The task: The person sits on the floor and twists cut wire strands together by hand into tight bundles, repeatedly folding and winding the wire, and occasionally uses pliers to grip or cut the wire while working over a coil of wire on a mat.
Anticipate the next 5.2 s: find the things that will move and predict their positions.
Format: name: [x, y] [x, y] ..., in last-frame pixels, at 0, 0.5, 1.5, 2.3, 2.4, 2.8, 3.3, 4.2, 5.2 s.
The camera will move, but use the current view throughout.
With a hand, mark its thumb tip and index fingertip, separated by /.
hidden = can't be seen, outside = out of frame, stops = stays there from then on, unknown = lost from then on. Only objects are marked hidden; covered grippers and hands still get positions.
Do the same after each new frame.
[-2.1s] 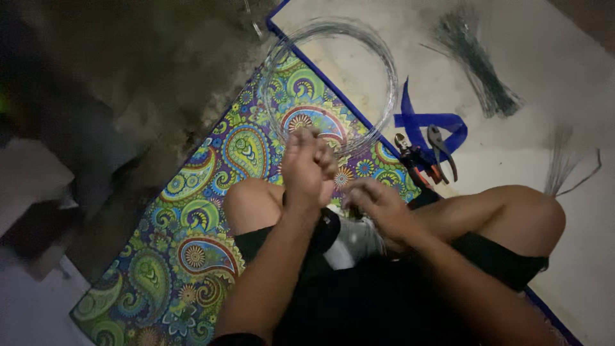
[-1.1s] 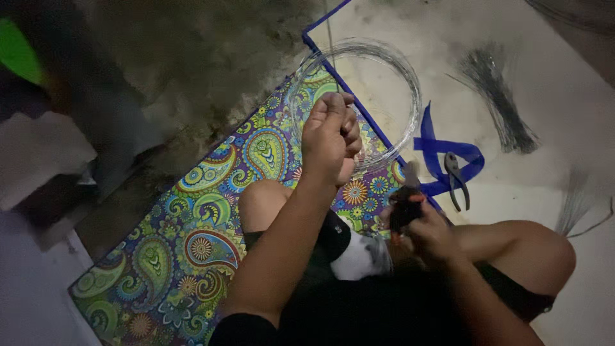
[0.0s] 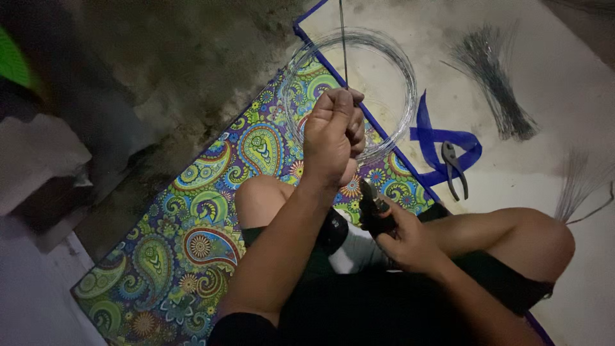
black and orange wire cutters: [373, 209] [374, 209] [410, 163] [410, 172] stops
thin bunch of wire strands: [346, 77] [340, 79] [387, 99] hidden hidden hidden hidden hidden hidden
left hand: [345, 94]/[356, 99] [342, 96]/[351, 101] [364, 132]/[367, 137] [350, 188]/[360, 170] [337, 182]/[346, 168] [256, 183]/[258, 173] [322, 158]/[308, 163] [317, 128]/[321, 129] [307, 118]/[280, 120]
right hand: [379, 233]/[366, 200] [381, 236]/[373, 195] [394, 171]/[424, 145] [429, 181]/[421, 168] [457, 151]/[453, 144] [542, 103]/[550, 103] [397, 168]/[405, 159] [408, 123]/[412, 118] [402, 160]/[408, 156]

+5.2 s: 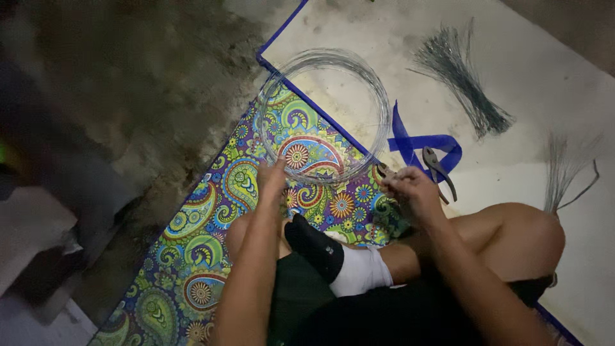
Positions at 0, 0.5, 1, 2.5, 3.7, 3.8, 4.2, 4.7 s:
thin bunch of wire strands: hidden hidden hidden hidden [411, 108] [406, 132] [329, 166] [365, 159]
left hand: [287, 143]/[261, 149] [334, 204]/[337, 203] [281, 184]/[282, 176] [379, 154]/[400, 155] [215, 214]/[214, 209] [210, 198]/[210, 188] [282, 162]/[290, 154] [356, 158]/[363, 154]
right hand: [387, 172]/[392, 167] [424, 165]/[420, 164] [509, 132]/[497, 130] [438, 180]/[429, 165] [436, 124]/[435, 121] [421, 127]/[417, 126] [367, 174]/[363, 170] [373, 162]/[377, 156]

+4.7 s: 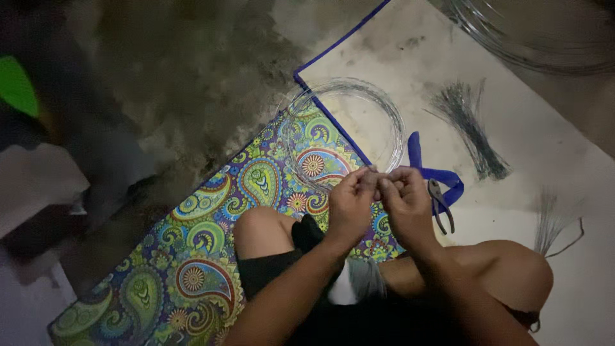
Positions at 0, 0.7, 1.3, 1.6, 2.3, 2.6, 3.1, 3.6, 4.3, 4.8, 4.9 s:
thin bunch of wire strands: [377, 177] [340, 190] [339, 190] [338, 185] [343, 171] [372, 176] [367, 189] [364, 193] [361, 190] [358, 190] [354, 192]
left hand: [370, 174]/[376, 172] [290, 123]/[299, 116] [276, 121]/[292, 111] [279, 118]/[291, 112] [278, 120]/[289, 117] [338, 147]/[344, 145] [352, 160]/[360, 156] [352, 158]/[358, 156] [351, 157]/[359, 155] [342, 148]/[349, 146] [333, 136]/[339, 135]
right hand: [385, 180]/[388, 176] [370, 226]/[367, 220] [366, 227]/[363, 223] [369, 227]/[365, 222] [392, 204]/[386, 196] [410, 182]/[395, 175] [376, 201]/[375, 184] [371, 205]/[369, 188] [370, 205]/[367, 187] [368, 204]/[363, 192] [365, 203]/[356, 194]

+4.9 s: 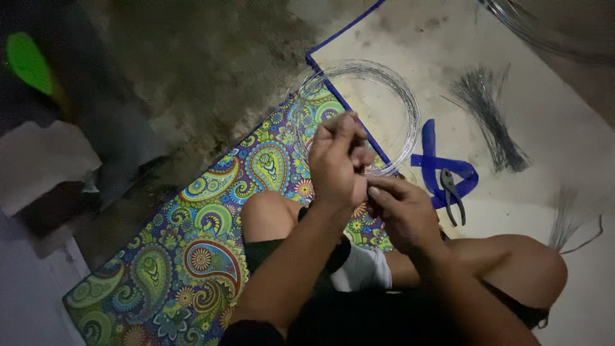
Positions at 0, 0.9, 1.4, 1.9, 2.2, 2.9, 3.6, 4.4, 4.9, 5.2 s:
thin bunch of wire strands: [363, 179] [335, 164] [331, 161] [367, 198] [368, 199] [373, 205] [375, 204] [369, 199] [439, 151] [388, 164]
left hand: [344, 121]/[351, 119] [246, 70]/[256, 64] [249, 116]/[257, 106] [355, 209]/[359, 199] [349, 214]/[352, 208] [353, 216]/[354, 214] [357, 214]/[359, 209] [331, 211]/[340, 201] [264, 173]/[262, 173] [292, 182]/[285, 182]
right hand: [374, 191]/[365, 181] [379, 207]/[375, 211] [385, 194]/[382, 198] [369, 203]/[373, 201] [375, 205]/[379, 205] [378, 211]/[384, 209] [386, 211]/[387, 203] [392, 204]/[391, 200] [455, 163]/[453, 160] [426, 160]/[424, 161]

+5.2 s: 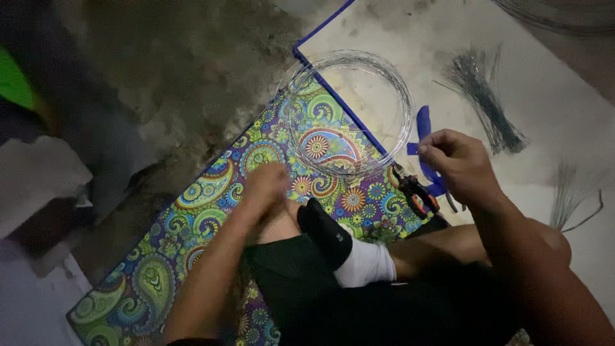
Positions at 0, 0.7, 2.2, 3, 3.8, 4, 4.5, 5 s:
thin bunch of wire strands: [384, 156] [382, 164] [397, 151] [392, 164] [401, 136] [394, 143] [422, 142] [448, 165]
left hand: [289, 180]/[282, 181] [379, 172]/[378, 164] [389, 152]/[397, 146] [394, 125]/[406, 118] [351, 93]/[369, 87] [364, 95]/[378, 88] [399, 104]/[407, 97] [435, 168]/[438, 159]
right hand: [423, 149]/[421, 150] [387, 167]/[387, 172] [401, 160]/[404, 147] [399, 202]/[387, 198] [407, 229]/[395, 222] [431, 210]/[420, 199] [456, 183]/[448, 167] [463, 172]/[452, 159]

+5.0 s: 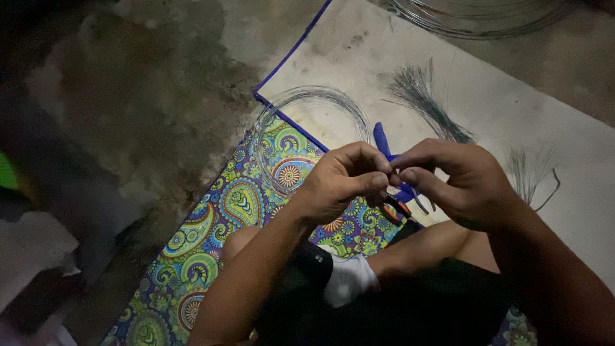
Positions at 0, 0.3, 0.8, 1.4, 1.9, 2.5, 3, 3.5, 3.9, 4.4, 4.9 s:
thin bunch of wire strands: [394, 174] [396, 172] [381, 171] [374, 175] [369, 182] [362, 184] [363, 181] [366, 198] [373, 191] [369, 199] [380, 215]
left hand: [382, 179]/[385, 170] [388, 184]/[390, 183] [374, 179]/[360, 178] [371, 187]/[355, 180] [367, 192]/[358, 193] [362, 195]/[350, 188] [352, 188]/[352, 186] [365, 209]/[356, 207] [357, 197]/[361, 195] [369, 213]/[359, 212] [371, 223]/[368, 221]
right hand: [409, 178]/[398, 167] [407, 168]/[402, 166] [396, 161]/[394, 165] [390, 162]/[385, 168] [381, 170]/[377, 177] [371, 181]/[374, 183] [369, 176]/[374, 186] [388, 208]/[373, 192] [373, 188]/[378, 198] [391, 209]/[376, 193] [389, 225]/[393, 222]

